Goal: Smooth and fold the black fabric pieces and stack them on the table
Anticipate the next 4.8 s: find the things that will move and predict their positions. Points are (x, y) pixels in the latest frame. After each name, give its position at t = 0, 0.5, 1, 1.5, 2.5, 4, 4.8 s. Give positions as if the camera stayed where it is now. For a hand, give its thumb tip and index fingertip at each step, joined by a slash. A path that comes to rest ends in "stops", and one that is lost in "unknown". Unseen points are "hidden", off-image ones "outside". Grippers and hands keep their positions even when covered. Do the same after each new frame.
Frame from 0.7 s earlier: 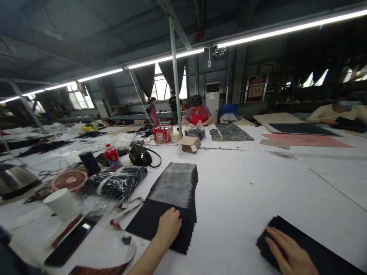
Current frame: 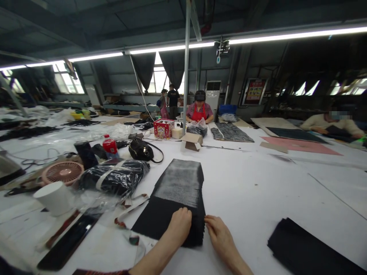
black fabric piece: (167, 222) (159, 211) (200, 246) outside outside outside outside
left hand: (187, 221)/(190, 221) (158, 200)/(162, 200) unknown
right hand: (209, 224)/(202, 221) (201, 222)/(193, 223) (213, 220)/(207, 229) (246, 253)/(246, 257) (241, 258)/(233, 244) (257, 274)/(244, 258) outside

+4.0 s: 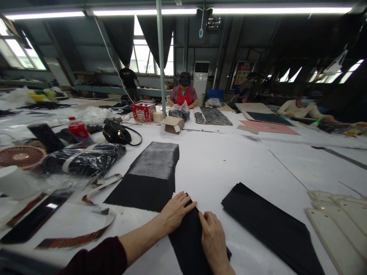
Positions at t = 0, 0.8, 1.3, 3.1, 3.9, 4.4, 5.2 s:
black fabric piece: (189, 238) (193, 243) (195, 248) (241, 238) (260, 230) (270, 226) (270, 226)
black fabric piece: (142, 192) (142, 192) (142, 192) (142, 192) (142, 192) (140, 192) (166, 213)
left hand: (186, 212)/(197, 203) (194, 221)/(208, 217) (199, 232)/(215, 228) (234, 215)/(235, 218) (215, 189)/(214, 185) (157, 189)/(160, 189) unknown
right hand: (206, 222)/(198, 213) (221, 246)/(212, 234) (228, 257)/(219, 245) (280, 259)/(264, 237) unknown

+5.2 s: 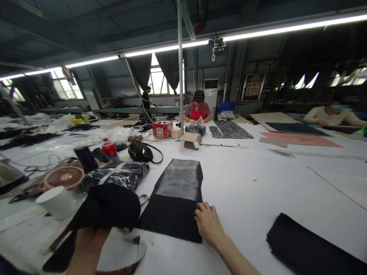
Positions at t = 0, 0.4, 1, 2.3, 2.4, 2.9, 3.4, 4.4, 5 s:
black fabric piece: (207, 252) outside outside outside outside outside outside outside outside
right hand: (197, 216)/(194, 219) (238, 223)/(234, 241) (246, 252)/(239, 247) (243, 258)/(233, 244) (244, 258)/(233, 243) (240, 250)/(230, 237) (252, 265)/(239, 249) outside outside

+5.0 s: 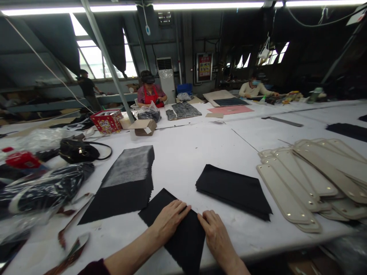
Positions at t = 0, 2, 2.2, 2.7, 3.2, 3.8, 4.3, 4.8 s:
black fabric piece: (179, 229) (227, 203) (231, 193) (224, 183) (232, 191) stops
black fabric piece: (118, 201) (118, 201) (118, 201) (118, 201) (117, 199) (112, 193) (124, 212) (177, 216)
left hand: (181, 216)/(195, 209) (212, 184)/(213, 186) (220, 169)/(221, 169) (204, 169)/(204, 163) (135, 191)/(137, 191) (101, 186)/(106, 188) (123, 193)/(127, 195) (173, 213)/(178, 206)
right hand: (204, 223)/(197, 217) (248, 194)/(241, 191) (247, 176)/(242, 174) unknown

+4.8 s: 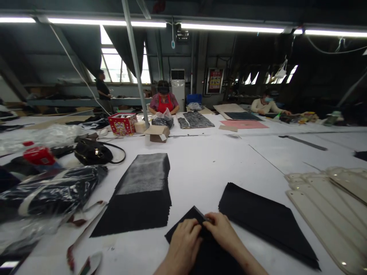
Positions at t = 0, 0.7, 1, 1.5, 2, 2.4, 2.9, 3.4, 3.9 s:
black fabric piece: (204, 246) (198, 243) (198, 242) (198, 241) (195, 245) (197, 252) (206, 259) (214, 266) (224, 271)
left hand: (200, 241)/(205, 233) (192, 223)/(200, 211) (192, 222)/(199, 212) (192, 222)/(198, 212) (187, 217)/(194, 209) (190, 222)/(197, 211) (194, 228)/(202, 216) (198, 231)/(211, 223) (205, 239)/(220, 233)
right hand: (205, 223)/(204, 222) (204, 226)/(197, 214) (204, 226)/(197, 215) (204, 225)/(196, 216) (199, 220)/(192, 212) (206, 227)/(198, 218) (215, 236)/(206, 227) (226, 248)/(217, 238) (236, 259)/(227, 250)

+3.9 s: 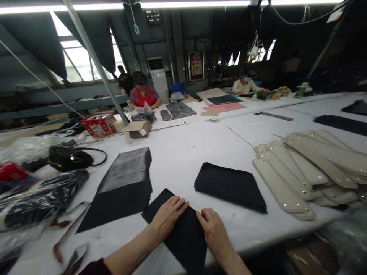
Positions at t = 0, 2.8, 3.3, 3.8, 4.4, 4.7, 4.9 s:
black fabric piece: (181, 228) (232, 186) stops
black fabric piece: (116, 205) (115, 204) (110, 207) (103, 210) (175, 217) stops
left hand: (178, 211)/(191, 204) (135, 191)/(138, 191) unknown
right hand: (203, 220)/(196, 215) (179, 182)/(177, 178) (144, 190)/(138, 193) (148, 186)/(148, 192) (180, 194)/(177, 194) (180, 197)/(175, 194) (179, 200)/(172, 195)

